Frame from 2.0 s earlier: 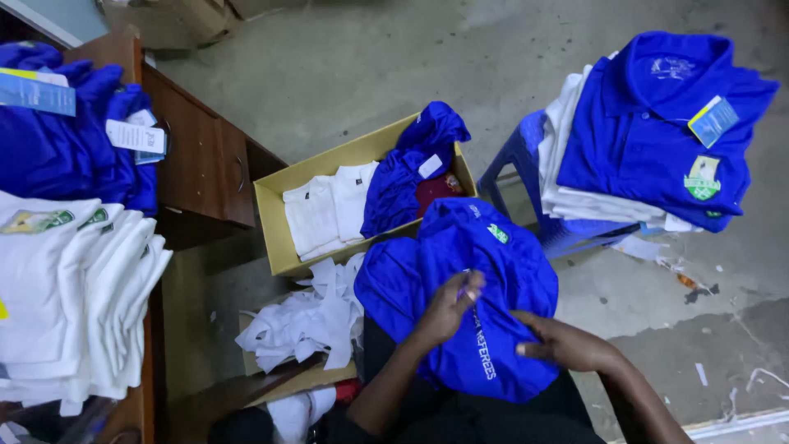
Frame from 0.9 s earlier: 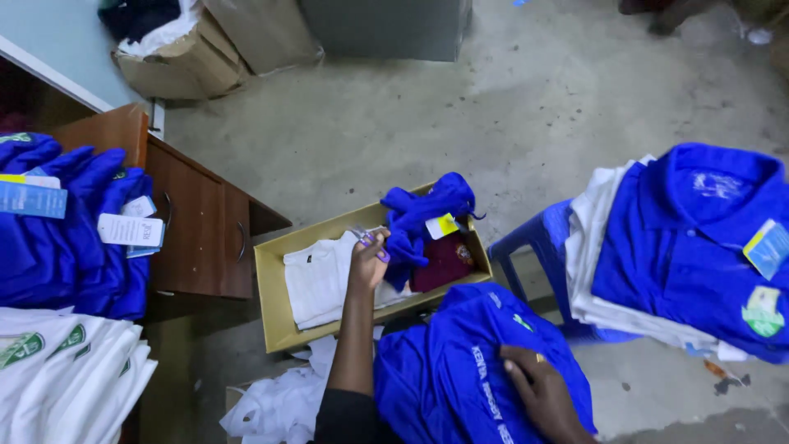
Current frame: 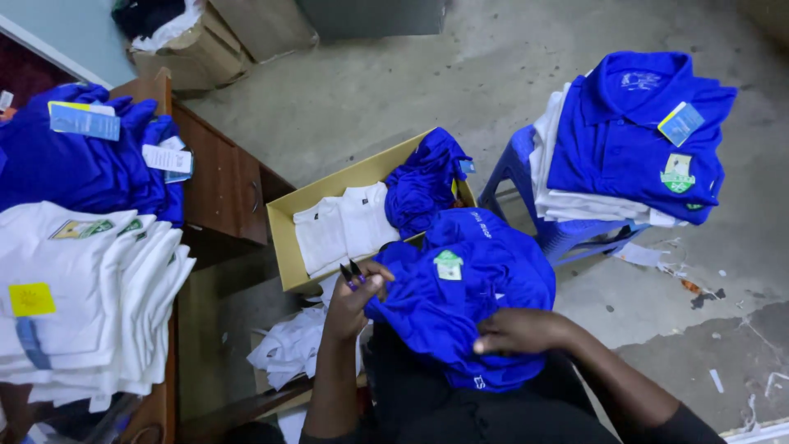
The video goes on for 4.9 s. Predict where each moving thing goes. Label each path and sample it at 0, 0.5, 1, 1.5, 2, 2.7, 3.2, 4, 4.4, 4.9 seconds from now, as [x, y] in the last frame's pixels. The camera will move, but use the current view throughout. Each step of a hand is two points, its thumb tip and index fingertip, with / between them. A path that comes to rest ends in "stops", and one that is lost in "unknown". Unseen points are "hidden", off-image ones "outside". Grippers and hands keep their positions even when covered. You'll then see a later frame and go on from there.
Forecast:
purple-handled thread snips: [353, 276] [361, 294] [369, 310] [376, 325] [407, 297] [171, 355] [370, 228] [386, 282] [415, 318] [440, 314]
blue polo shirt with crest and hang tag: [466, 286] [454, 299] [462, 304] [474, 251] [469, 305] [409, 301] [469, 293] [452, 294] [463, 310] [440, 327]
left hand: [380, 276]/[390, 278] [442, 309]/[448, 279] [431, 337]/[420, 354] [383, 311]/[397, 305] [441, 296]/[438, 291] [209, 302]/[199, 292] [397, 229]/[402, 224] [416, 268]/[407, 279] [447, 318]/[437, 324] [467, 312]/[445, 322]
right hand: [476, 348]/[495, 349] [454, 344]/[468, 352] [507, 232]/[506, 228] [509, 237]/[505, 191] [499, 352]/[483, 327] [528, 293]/[526, 298] [557, 343]/[529, 345] [544, 278]/[488, 284] [496, 337]/[482, 309] [484, 398]/[451, 360]

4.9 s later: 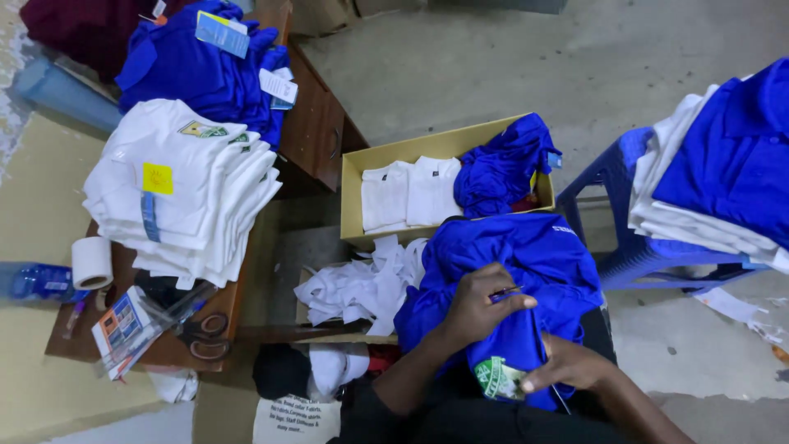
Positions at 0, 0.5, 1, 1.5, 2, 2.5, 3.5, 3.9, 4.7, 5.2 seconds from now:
purple-handled thread snips: [504, 294] [523, 317] [533, 327] [535, 328] [531, 326] [525, 324] [532, 320] [520, 312] [514, 314] [503, 316]
blue polo shirt with crest and hang tag: [512, 302] [527, 286] [535, 292] [532, 289] [530, 289] [528, 288] [532, 288] [528, 288] [522, 289] [520, 292]
left hand: [534, 300]/[507, 303] [519, 332]/[522, 298] [526, 338]/[528, 312] [527, 338]/[533, 319] [525, 337]/[523, 310] [518, 335]/[520, 309] [522, 332]/[526, 306] [515, 327]/[517, 303] [509, 324]/[511, 302] [505, 324]/[505, 302]
right hand: [524, 387]/[496, 344] [569, 299]/[558, 278] [565, 299]/[566, 276] [567, 299]/[569, 275] [565, 306]/[572, 280] [563, 308]/[569, 285] [570, 305]/[572, 282] [563, 310]/[568, 283] [559, 313]/[557, 288] [559, 317]/[545, 308]

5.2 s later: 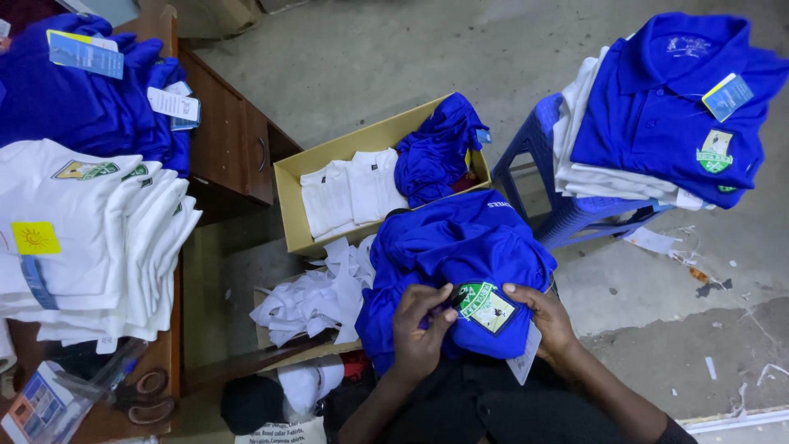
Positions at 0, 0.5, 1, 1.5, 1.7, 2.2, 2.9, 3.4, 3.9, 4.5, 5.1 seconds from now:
purple-handled thread snips: [451, 301] [454, 300] [456, 298] [470, 308] [473, 305] [468, 301] [474, 303] [470, 298] stops
left hand: [454, 309]/[450, 288] [452, 307]/[447, 290] [452, 304]/[449, 293] [467, 318]/[465, 296] [468, 316]/[466, 293] [465, 315]/[458, 292] [472, 314]/[466, 292] [468, 308]/[462, 289] [467, 306]/[461, 287] [470, 307]/[462, 283] [461, 301]/[467, 283]
right hand: [505, 288]/[492, 281] [507, 292]/[492, 276] [504, 294]/[489, 288] [500, 291]/[497, 264] [501, 288]/[496, 269] [501, 287]/[503, 259] [499, 285]/[497, 263] [497, 286]/[498, 260] [500, 285]/[500, 262] [500, 281]/[495, 259] [503, 278]/[503, 252]

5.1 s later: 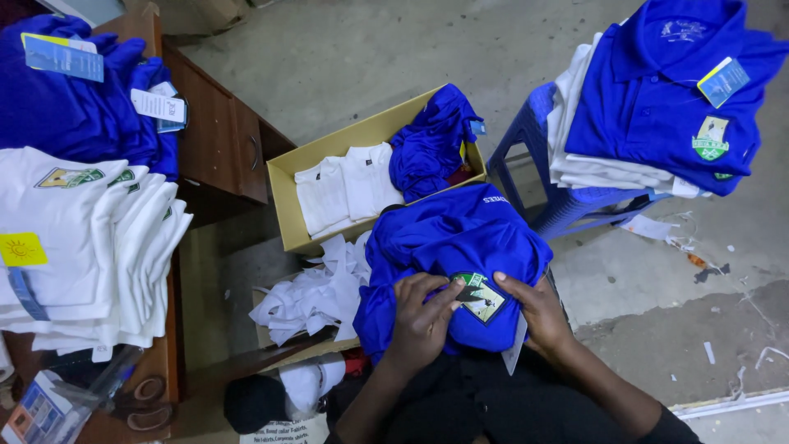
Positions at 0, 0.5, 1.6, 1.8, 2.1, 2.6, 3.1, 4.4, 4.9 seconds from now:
purple-handled thread snips: [465, 295] [466, 312] [465, 295] [462, 293] [461, 298] [460, 293] [461, 294] [465, 303] [470, 303]
left hand: [455, 300]/[460, 283] [456, 314]/[463, 301] [457, 299]/[463, 284] [456, 294]/[455, 276] [452, 303]/[455, 286] [449, 295]/[449, 284] [451, 296]/[452, 284] [456, 308]/[459, 290] [461, 310]/[465, 292]
right hand: [497, 276]/[498, 249] [492, 275]/[483, 266] [485, 282]/[491, 250] [486, 284]/[490, 252] [491, 281]/[495, 248] [489, 284]/[491, 252] [487, 285]/[493, 253] [511, 270]/[511, 258] [515, 265]/[517, 251]

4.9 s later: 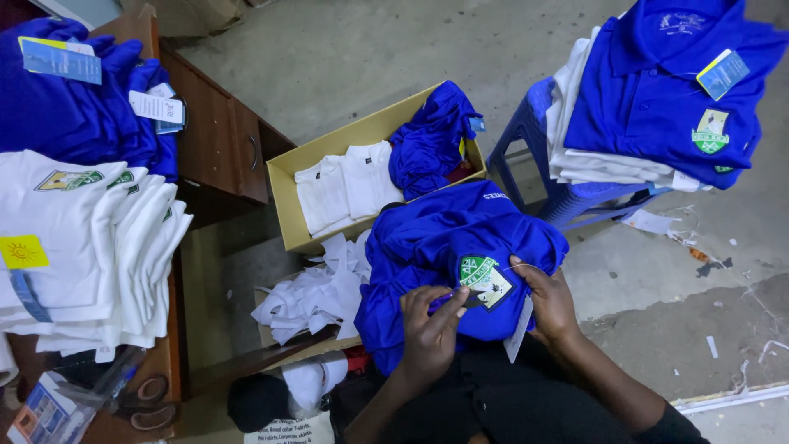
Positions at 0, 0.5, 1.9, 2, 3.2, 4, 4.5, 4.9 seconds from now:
purple-handled thread snips: [471, 300] [465, 292] [451, 291] [451, 291] [458, 295] [451, 288] [454, 296] [456, 295]
left hand: [462, 307]/[466, 289] [451, 295]/[457, 280] [443, 300]/[444, 278] [443, 299]/[443, 277] [445, 298]/[453, 287] [440, 292]/[441, 274] [442, 301]/[446, 285] [448, 298]/[450, 286]
right hand: [516, 261]/[518, 247] [508, 266]/[513, 246] [519, 263]/[509, 257] [520, 264]/[513, 256] [515, 262]/[487, 261] stops

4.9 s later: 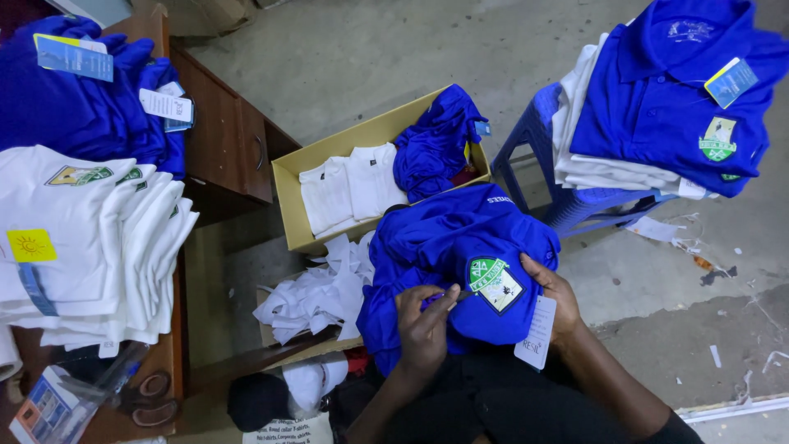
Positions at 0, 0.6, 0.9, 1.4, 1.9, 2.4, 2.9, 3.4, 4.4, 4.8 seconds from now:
purple-handled thread snips: [461, 296] [481, 310] [476, 316] [482, 315] [484, 309] stops
left hand: [453, 299]/[456, 287] [469, 312]/[479, 295] [465, 316]/[479, 305] [473, 317]/[483, 302] [471, 314]/[481, 297] [466, 309]/[474, 297] [468, 304]/[476, 292] [472, 309]/[477, 290] stops
right hand: [522, 257]/[490, 257] [514, 263]/[512, 248] [510, 261]/[508, 244] [517, 257]/[514, 246] [517, 258]/[516, 245] [512, 261]/[515, 239] [506, 265]/[503, 245] [506, 265]/[500, 253] [498, 272]/[499, 253] [495, 275]/[497, 255]

